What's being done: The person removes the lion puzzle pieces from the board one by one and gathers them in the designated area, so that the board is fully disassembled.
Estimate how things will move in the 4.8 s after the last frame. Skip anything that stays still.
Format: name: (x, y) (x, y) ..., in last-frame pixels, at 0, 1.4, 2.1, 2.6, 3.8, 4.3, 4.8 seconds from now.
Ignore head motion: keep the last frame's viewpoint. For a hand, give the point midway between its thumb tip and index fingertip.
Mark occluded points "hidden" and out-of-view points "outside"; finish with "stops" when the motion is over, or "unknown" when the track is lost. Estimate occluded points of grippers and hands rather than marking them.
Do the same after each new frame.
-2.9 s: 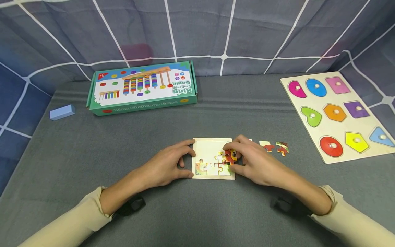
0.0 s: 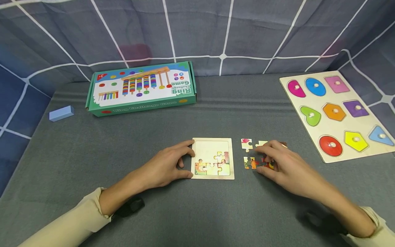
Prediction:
yellow and red puzzle piece: (223, 157) (221, 157) (221, 157) (222, 157) (230, 156) (248, 158) (265, 160)
right hand: (254, 163) (217, 163) (216, 163) (216, 162) (226, 159) (241, 160) (260, 163)

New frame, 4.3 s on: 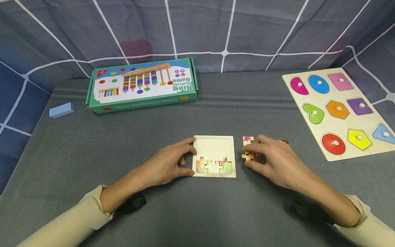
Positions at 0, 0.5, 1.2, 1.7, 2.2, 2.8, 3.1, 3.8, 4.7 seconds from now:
yellow and red puzzle piece: (250, 156) (268, 159) (287, 162) stops
right hand: (243, 159) (263, 161) (283, 167) (283, 166) (283, 164) (281, 164) (266, 168) (208, 170) (200, 168)

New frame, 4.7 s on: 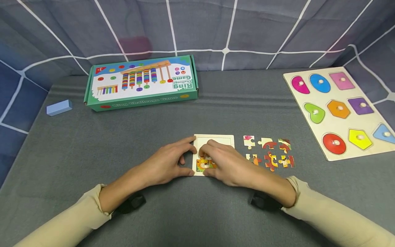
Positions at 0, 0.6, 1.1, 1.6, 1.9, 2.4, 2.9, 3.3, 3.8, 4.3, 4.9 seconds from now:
orange lion body corner puzzle piece: (202, 164) (202, 164) (205, 166) (208, 166) (214, 165) (230, 164) (249, 169) (255, 175) (256, 180) stops
right hand: (200, 168) (199, 167) (200, 170) (202, 170) (208, 169) (226, 168) (244, 172) (250, 179) (251, 184) stops

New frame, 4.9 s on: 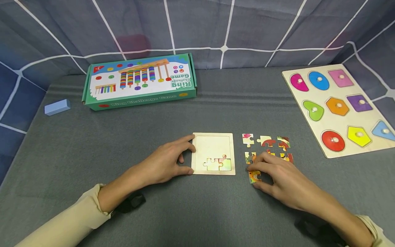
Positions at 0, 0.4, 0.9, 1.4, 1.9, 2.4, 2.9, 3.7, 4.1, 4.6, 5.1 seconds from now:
green and orange edge puzzle piece: (212, 165) (212, 165) (212, 165) (213, 166) (212, 166) (213, 166) (213, 166) (214, 167) (222, 167) (231, 166) (242, 166)
right hand: (249, 181) (234, 181) (210, 172) (207, 172) (206, 172) (206, 172) (207, 173) (207, 170) (214, 172) (223, 169) (234, 169)

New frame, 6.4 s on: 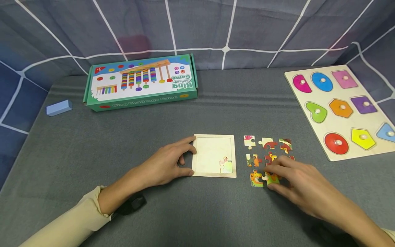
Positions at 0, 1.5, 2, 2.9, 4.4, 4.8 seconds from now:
right hand: (265, 183) (267, 187) (253, 179) (219, 171) (220, 173) (221, 170)

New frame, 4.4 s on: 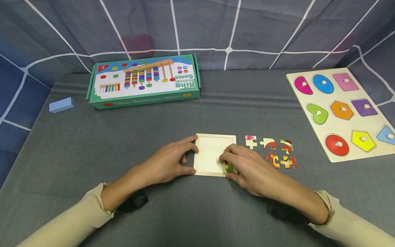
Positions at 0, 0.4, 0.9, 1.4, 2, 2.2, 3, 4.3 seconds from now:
green corner puzzle piece: (230, 167) (231, 166) (238, 166) (253, 169) (276, 175) (283, 177) (294, 182) (295, 183)
right hand: (222, 173) (223, 169) (231, 172) (247, 175) (269, 179) (276, 181) (284, 186) (291, 190)

